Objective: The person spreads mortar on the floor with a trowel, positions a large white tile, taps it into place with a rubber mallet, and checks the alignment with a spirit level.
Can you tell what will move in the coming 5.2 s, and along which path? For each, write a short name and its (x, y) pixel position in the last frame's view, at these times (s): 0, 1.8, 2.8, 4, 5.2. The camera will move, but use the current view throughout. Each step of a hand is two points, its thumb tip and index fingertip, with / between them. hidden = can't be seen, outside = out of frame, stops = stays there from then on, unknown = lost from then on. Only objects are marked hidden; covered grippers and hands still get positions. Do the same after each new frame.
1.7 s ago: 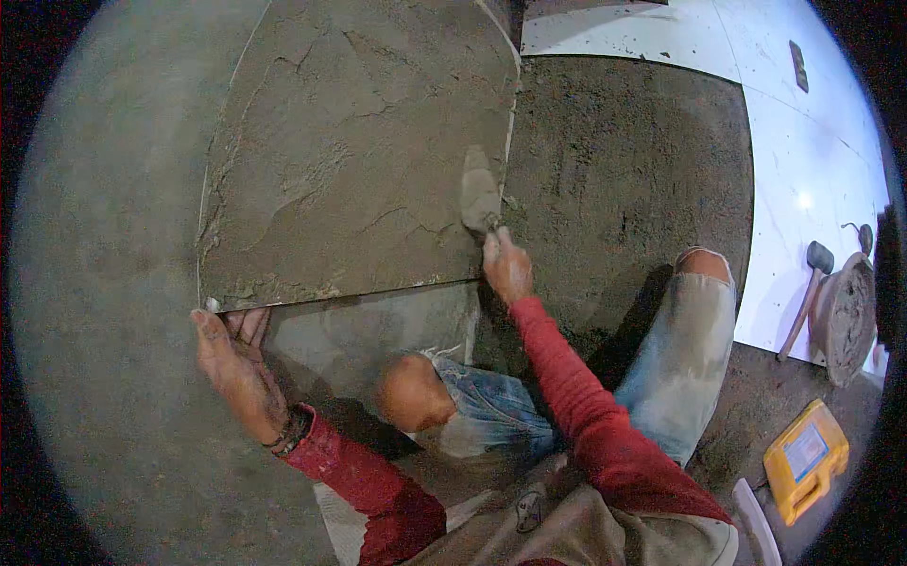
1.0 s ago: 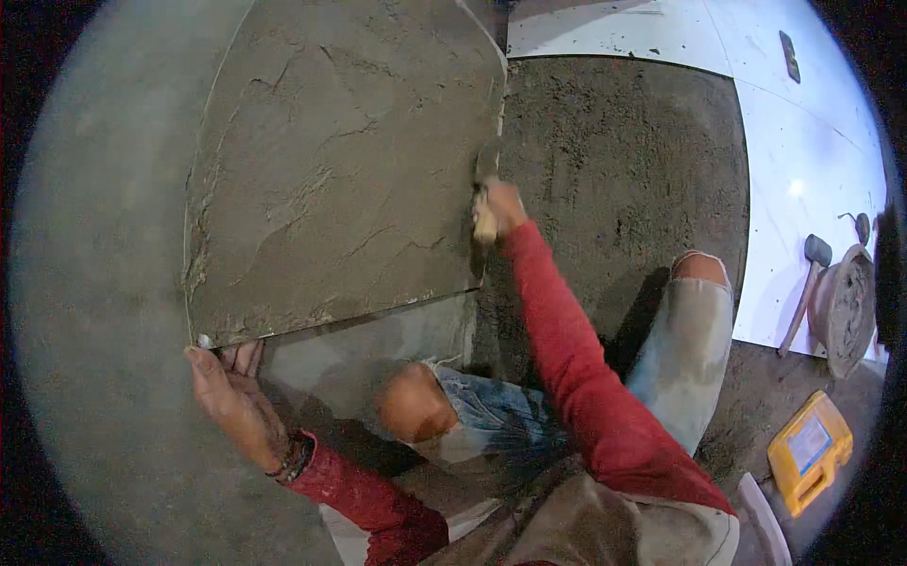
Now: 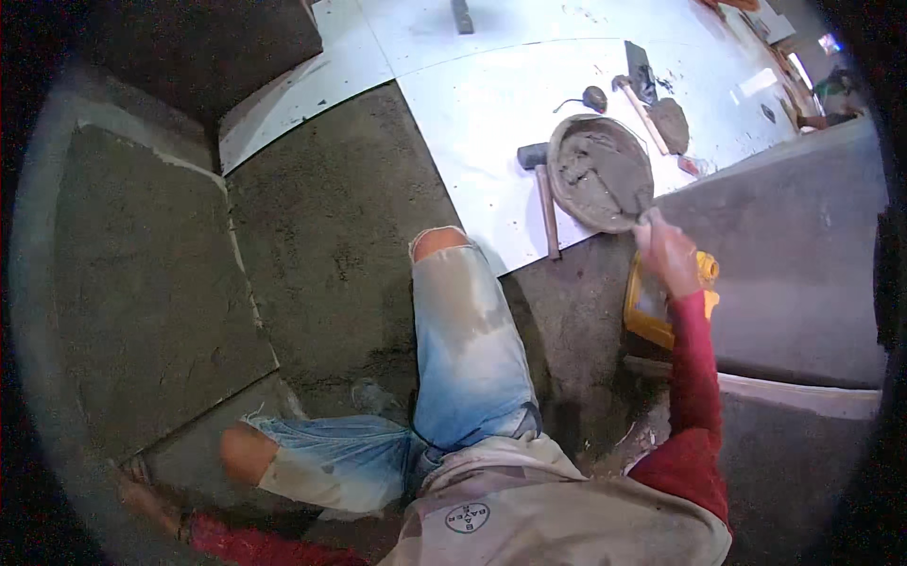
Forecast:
pointed trowel with wooden handle: (633, 208) (465, 176) (332, 221) (617, 192) (623, 215)
large white tile with mortar-coated back: (149, 283) (163, 326) (175, 336) (168, 310) (156, 286)
left hand: (112, 469)/(112, 461) (112, 445)/(124, 436) (117, 433)/(120, 420) (124, 457)/(121, 459) (113, 460)/(114, 454)
right hand: (641, 227)/(650, 222) (487, 194)/(485, 196) (345, 235)/(353, 226) (620, 224)/(629, 212) (635, 232)/(633, 241)

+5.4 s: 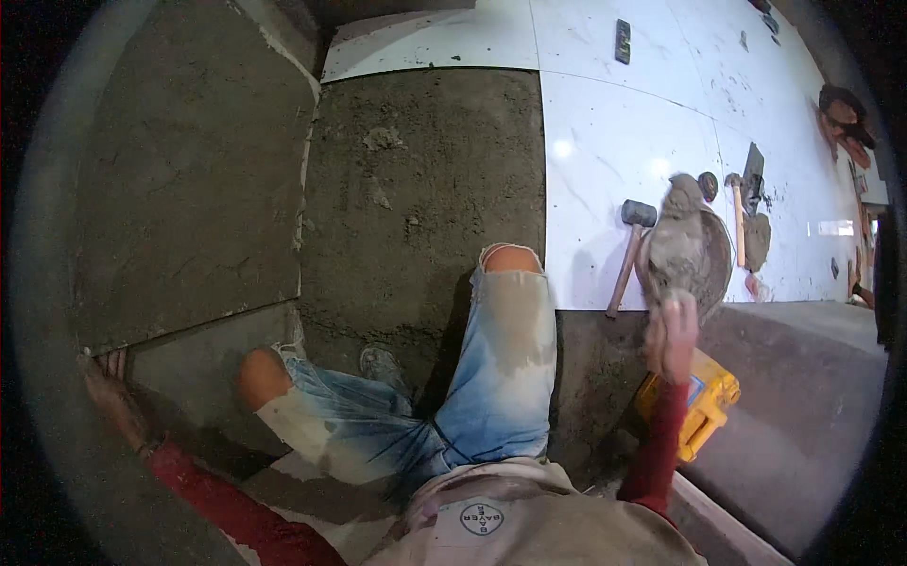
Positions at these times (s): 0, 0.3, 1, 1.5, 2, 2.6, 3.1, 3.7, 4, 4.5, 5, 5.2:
pointed trowel with wooden handle: (676, 269) (577, 148) (537, 131) (528, 202) (484, 143) (505, 122) (528, 157) (709, 312) (720, 301) (701, 290) (675, 324) (571, 326)
large white tile with mortar-coated back: (191, 170) (193, 176) (189, 188) (189, 187) (180, 196) (189, 182) (198, 164) (199, 179) (202, 187) (202, 189) (190, 181) (193, 175)
right hand: (667, 297)/(667, 291) (553, 177)/(568, 169) (540, 137)/(545, 145) (528, 206)/(533, 204) (491, 148)/(495, 153) (497, 133)/(500, 137) (511, 174)/(518, 175) (696, 338)/(702, 328) (724, 318)/(733, 306) (709, 303)/(716, 298) (672, 367)/(674, 360) (566, 366)/(577, 356)

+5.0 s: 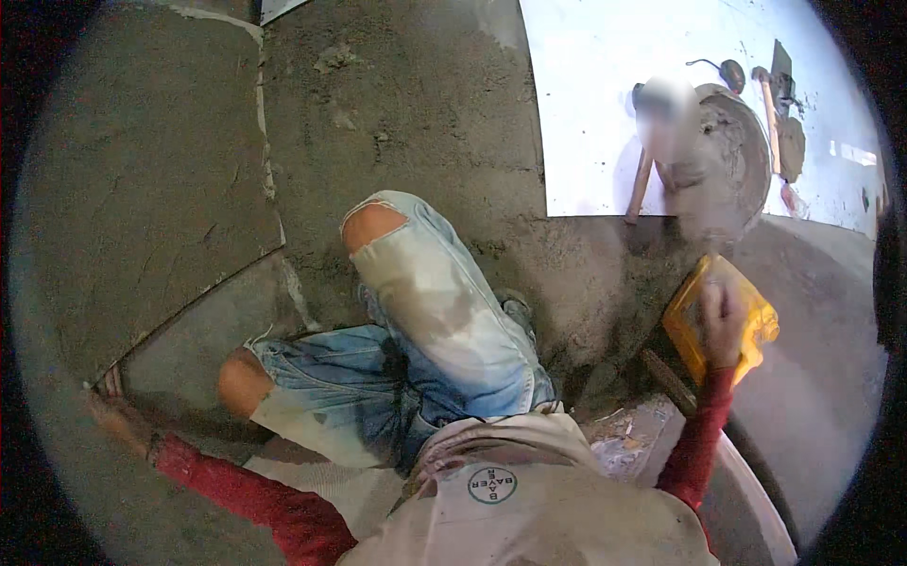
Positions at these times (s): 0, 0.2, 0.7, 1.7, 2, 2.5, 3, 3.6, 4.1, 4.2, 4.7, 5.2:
pointed trowel with wooden handle: (706, 233) (588, 232) (534, 226) (512, 219) (531, 241) (701, 243) (716, 228) (735, 208) stops
large white tile with mortar-coated back: (149, 170) (153, 162) (155, 150) (163, 158) (164, 154) (153, 176) (131, 224) (103, 327) (129, 322) (128, 291) (348, 120) (390, 82)
left hand: (84, 388)/(88, 379) (87, 386)/(90, 375) (87, 376)/(91, 361) (89, 375)/(89, 364) (83, 380)/(87, 365) (90, 380)/(91, 373) (94, 382)/(97, 358) (96, 366)/(97, 363) (124, 384)/(115, 386) (159, 371)/(137, 377) (310, 241)/(309, 235) (316, 230)/(325, 231)
right hand: (705, 287)/(707, 279) (583, 282)/(595, 270) (539, 247)/(542, 253) (509, 243)/(524, 243) (522, 256)/(535, 262) (691, 303)/(699, 295) outside (57, 269)/(61, 245) (92, 238)/(93, 214) (113, 199)/(118, 174) (496, 121)/(532, 155) (569, 142)/(577, 158)

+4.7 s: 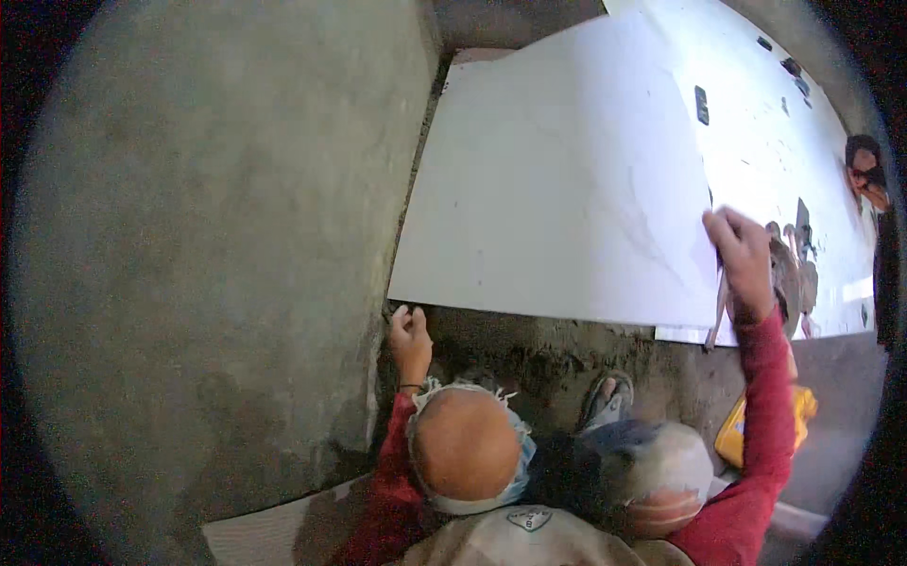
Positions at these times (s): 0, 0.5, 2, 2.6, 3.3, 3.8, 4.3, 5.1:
large white tile with mortar-coated back: (560, 191) (536, 198) (523, 210) (527, 212) (536, 218) (533, 220) (531, 202) (519, 196)
left hand: (411, 306)/(403, 304) (408, 303)/(402, 314) (375, 335)/(371, 350) (382, 330)/(378, 340) (381, 311)/(377, 319) (397, 311)/(384, 323) (430, 313)/(414, 291) (488, 254)/(483, 212)
right hand: (705, 213)/(712, 244) (673, 277)/(676, 291) (646, 300)/(651, 311) (649, 298)/(653, 308) (623, 265)/(644, 236) (592, 229)/(621, 212) (573, 252)/(601, 225) (551, 170)/(580, 136)

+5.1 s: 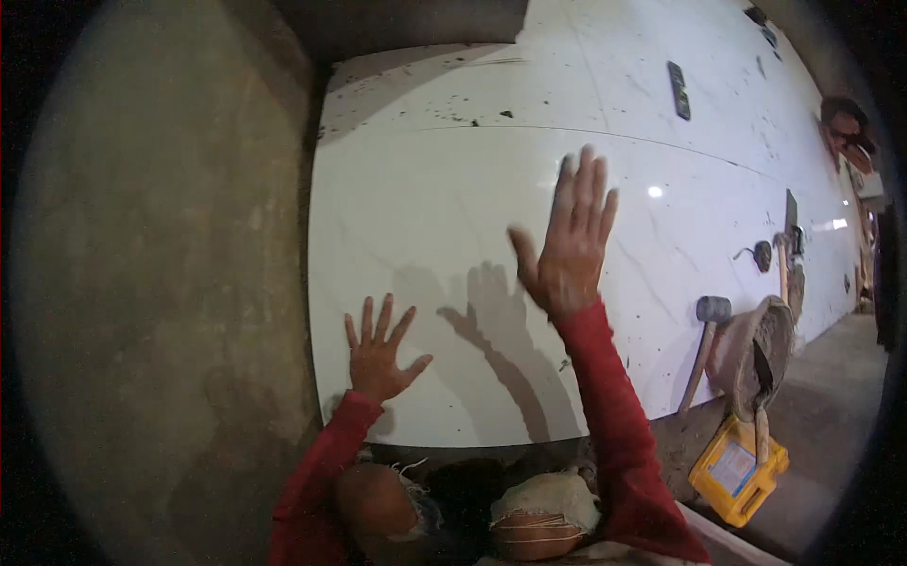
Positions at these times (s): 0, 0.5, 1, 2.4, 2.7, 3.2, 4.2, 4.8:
large white tile with mortar-coated back: (461, 276) (481, 264) stops
rubber mallet with wooden handle: (706, 341) (703, 343) (660, 430) (642, 339) (630, 365) (610, 324) (657, 389) (628, 349)
left hand: (433, 361)/(417, 311) (434, 344)/(416, 297) (463, 266)/(445, 221) (467, 211)/(441, 170) (459, 176)/(430, 137) (564, 185)/(553, 143) (560, 175)/(552, 135) (567, 166)/(559, 130)
right hand: (497, 258)/(538, 202) (678, 370)/(703, 367) (680, 465)/(690, 447) (576, 339)/(579, 320) (566, 363)/(578, 359) (606, 372)/(614, 363) (608, 386)/(612, 385) (604, 385)/(609, 377)

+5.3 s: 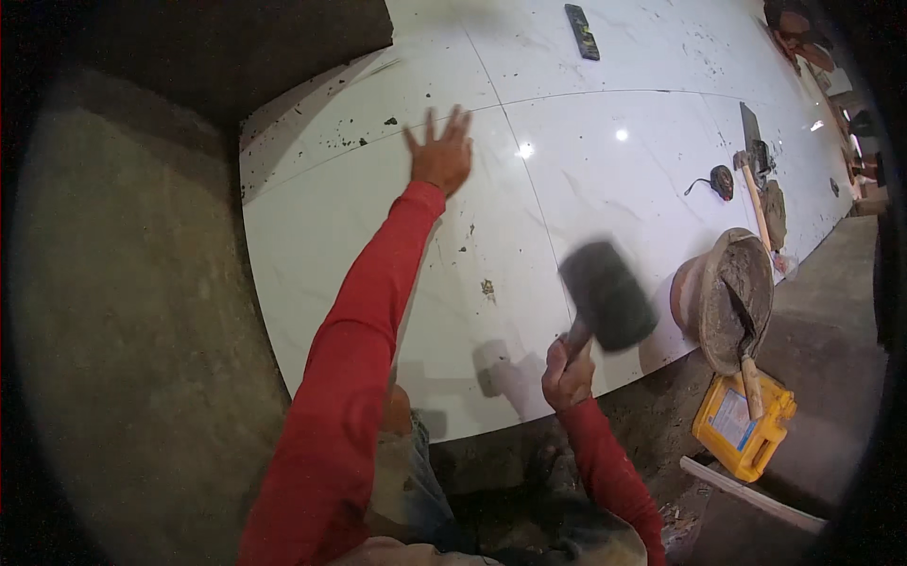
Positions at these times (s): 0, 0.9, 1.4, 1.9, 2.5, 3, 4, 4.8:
rubber mallet with wooden handle: (592, 318) (520, 329) (492, 407) (492, 428) (506, 478) (492, 447) (513, 401) (529, 338)
left hand: (472, 144)/(466, 112) (517, 150)/(514, 115) (528, 174)/(520, 134) (532, 189)/(530, 148) (554, 295)/(567, 252) (554, 290)/(565, 247) (556, 254)/(558, 208) (537, 198)/(542, 165)
right hand: (545, 345)/(559, 341) (534, 391)/(550, 381) (529, 407)/(548, 393) (531, 434)/(552, 423) (535, 456)/(555, 448) (538, 454)/(555, 445) (536, 443)/(555, 432) (544, 398)/(554, 389)

